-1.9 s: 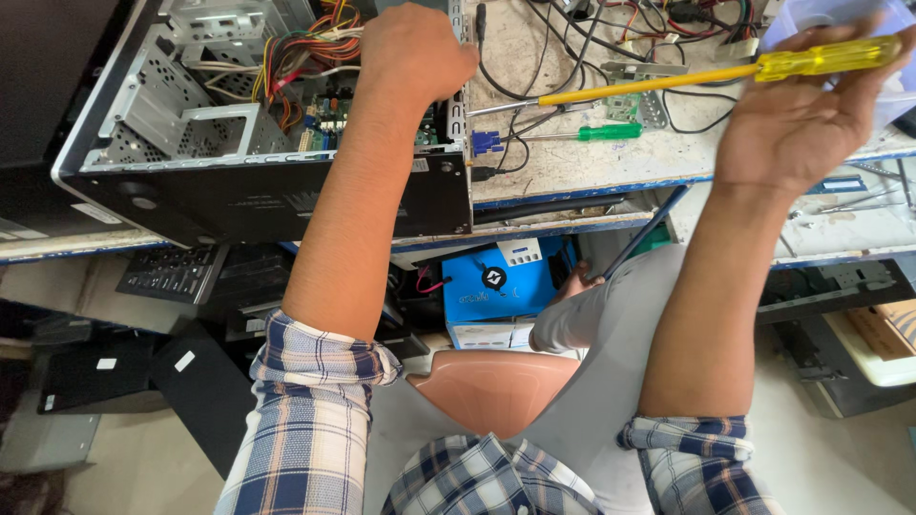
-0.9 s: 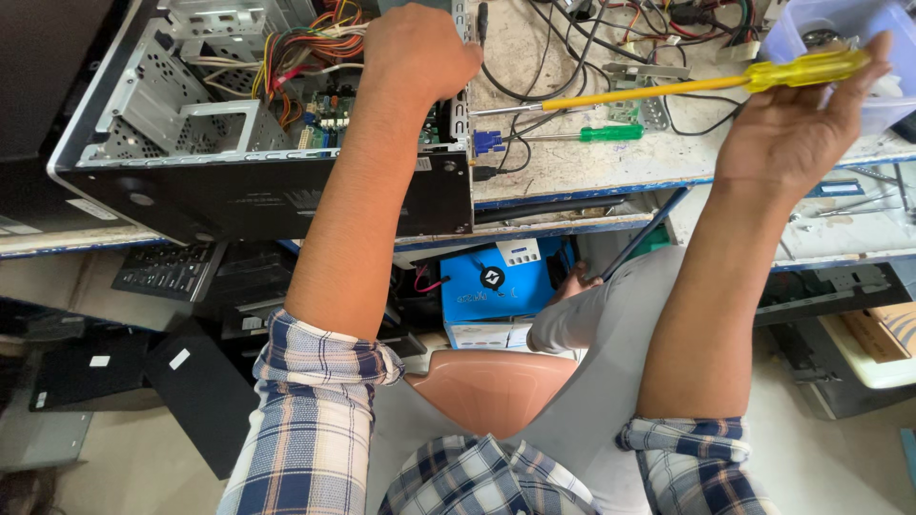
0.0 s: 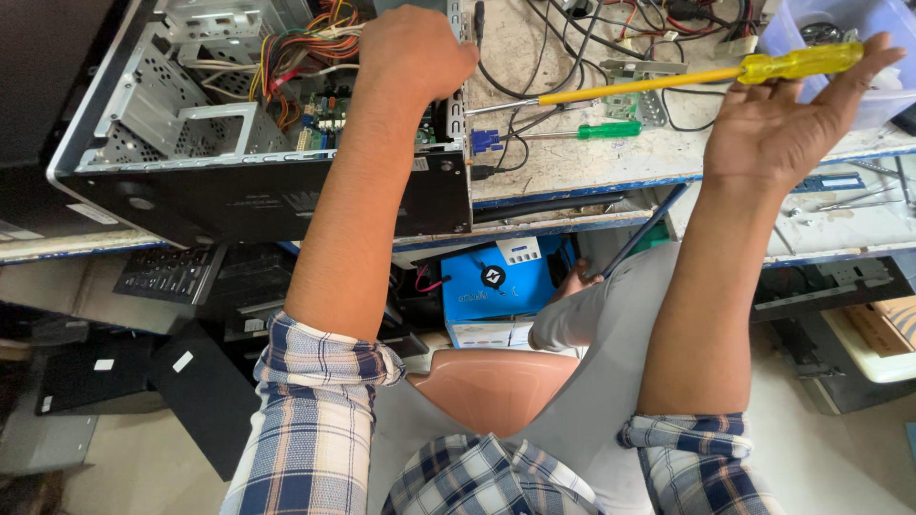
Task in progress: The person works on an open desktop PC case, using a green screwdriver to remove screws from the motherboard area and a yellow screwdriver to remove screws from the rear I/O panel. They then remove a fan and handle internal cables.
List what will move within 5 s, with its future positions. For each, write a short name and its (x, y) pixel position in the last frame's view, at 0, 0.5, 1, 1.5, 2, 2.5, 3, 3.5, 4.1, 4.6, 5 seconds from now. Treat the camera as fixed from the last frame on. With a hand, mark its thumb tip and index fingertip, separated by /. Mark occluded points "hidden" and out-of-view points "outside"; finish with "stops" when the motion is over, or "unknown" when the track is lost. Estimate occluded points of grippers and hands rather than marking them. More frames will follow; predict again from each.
long yellow screwdriver: (684, 79) (685, 87) (678, 79) (675, 80) (666, 86) (670, 86) (694, 78) (708, 114) (577, 211) (509, 206) (516, 216)
left hand: (472, 48)/(432, 57) (470, 49)/(430, 52) (470, 48)/(430, 52) (441, 40)/(428, 47) stops
right hand: (872, 75)/(871, 41) (871, 75)/(882, 41) (866, 69)/(872, 36) (842, 58)/(861, 34) (819, 67)/(840, 37) (801, 62)/(845, 30) (848, 65)/(901, 40) (898, 84)/(852, 74) (566, 107)/(587, 101) (481, 123)/(502, 119) (479, 114)/(496, 109)

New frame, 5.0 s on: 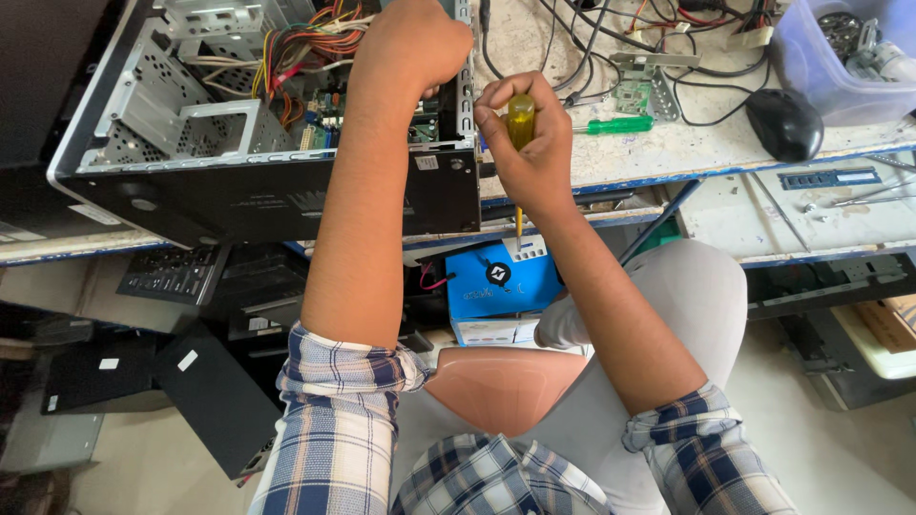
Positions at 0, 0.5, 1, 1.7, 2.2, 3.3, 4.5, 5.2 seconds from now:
long yellow screwdriver: (520, 215) (523, 219) (518, 219) (608, 169) (700, 129) (512, 199) (578, 119) (625, 162)
left hand: (445, 37)/(438, 57) (441, 33)/(428, 48) (439, 45)/(430, 63) (436, 49)/(422, 53) (440, 55)/(431, 85) (443, 53)/(436, 85) (426, 39)/(412, 42) outside
right hand: (481, 111)/(498, 105) (481, 114)/(504, 96) (477, 107)/(497, 86) (690, 48)/(675, 70) outside/(894, 106) (478, 121)/(494, 100) (568, 125)/(576, 112) (681, 48)/(696, 61)

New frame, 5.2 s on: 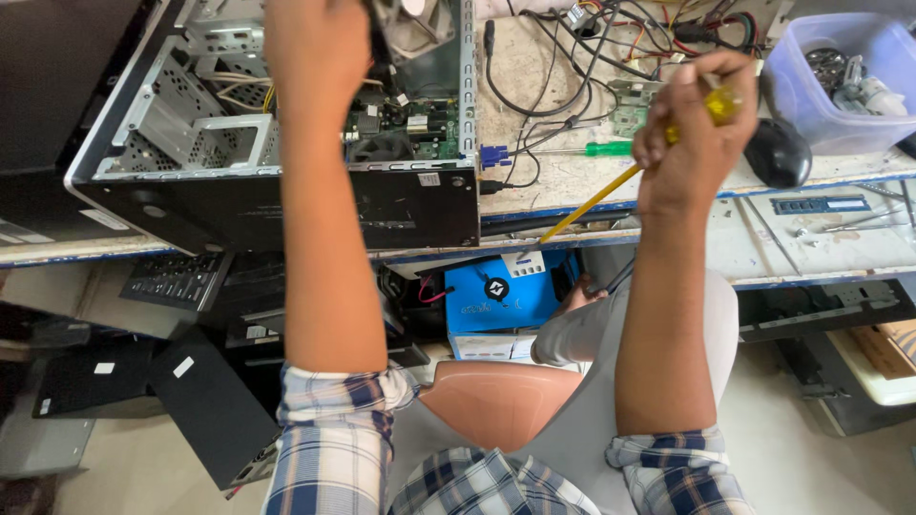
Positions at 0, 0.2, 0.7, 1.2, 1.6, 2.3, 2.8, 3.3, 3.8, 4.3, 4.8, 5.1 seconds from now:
long yellow screwdriver: (627, 175) (637, 169) (587, 161) (540, 175) (560, 155) (730, 44) (752, 184) (761, 23) (561, 74) (576, 103) (566, 102) (566, 102)
black square cooling fan: (415, 17) (386, 30) (399, 54) (431, 69) (493, 14) outside (658, 76) (656, 72) (653, 68) stops
left hand: outside/(339, 6) outside/(317, 13) (320, 13)/(342, 3) (360, 31)/(384, 19) (358, 37)/(379, 22) (363, 39)/(384, 34) (363, 38)/(382, 36) (367, 40)/(383, 40) (362, 38)/(379, 39) (363, 36)/(380, 39) (393, 67)/(397, 49) (398, 67)/(403, 56)
right hand: (681, 68)/(695, 80) (709, 60)/(727, 76) (500, 73)/(503, 53) (481, 104)/(480, 89) (544, 52)/(542, 41) (674, 49)/(701, 24) (678, 104)/(686, 77) (638, 78)/(607, 75) (589, 113)/(584, 99) (579, 127)/(607, 114) (534, 122)/(555, 79) (530, 168)/(573, 74)

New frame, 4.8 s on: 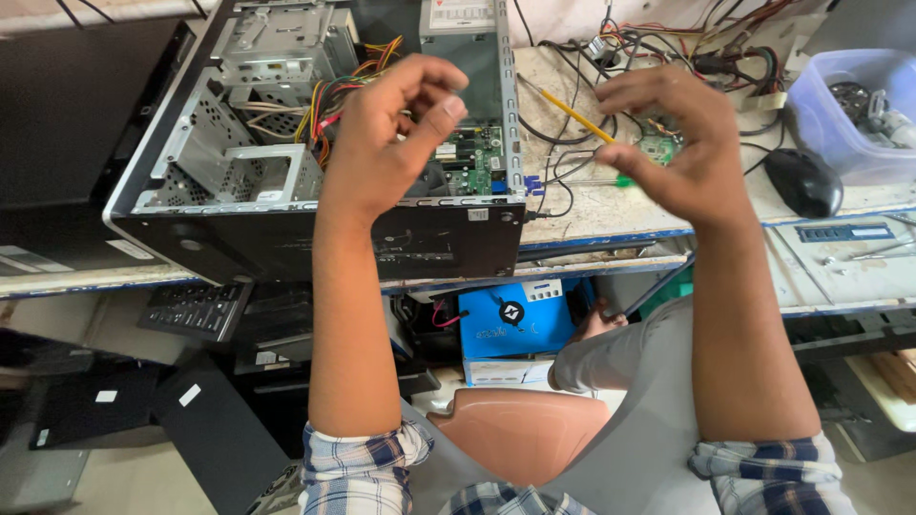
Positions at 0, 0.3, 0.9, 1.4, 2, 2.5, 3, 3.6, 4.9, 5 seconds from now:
left hand: (454, 104)/(456, 86) (459, 104)/(461, 93) (461, 102)/(463, 92) (460, 104)/(462, 94) (343, 88)/(335, 88) (347, 125)/(323, 110) stops
right hand: (590, 158)/(610, 117) (607, 208)/(650, 119) (596, 207)/(650, 105) (496, 214)/(509, 112) (614, 146)/(618, 127) (612, 165)/(621, 147) (519, 203)/(518, 173) (519, 204)/(519, 176) (528, 206)/(529, 177) (529, 203)/(530, 175)

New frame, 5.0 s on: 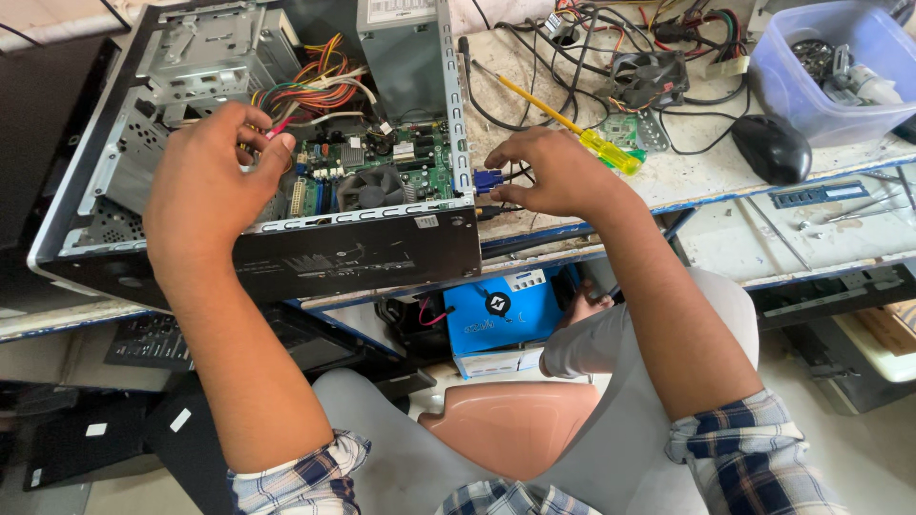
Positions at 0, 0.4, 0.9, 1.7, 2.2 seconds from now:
right hand: (497, 197)/(495, 168) (502, 166)/(492, 157) (511, 178)/(515, 166) (510, 192)/(514, 181) (507, 193)/(514, 178)

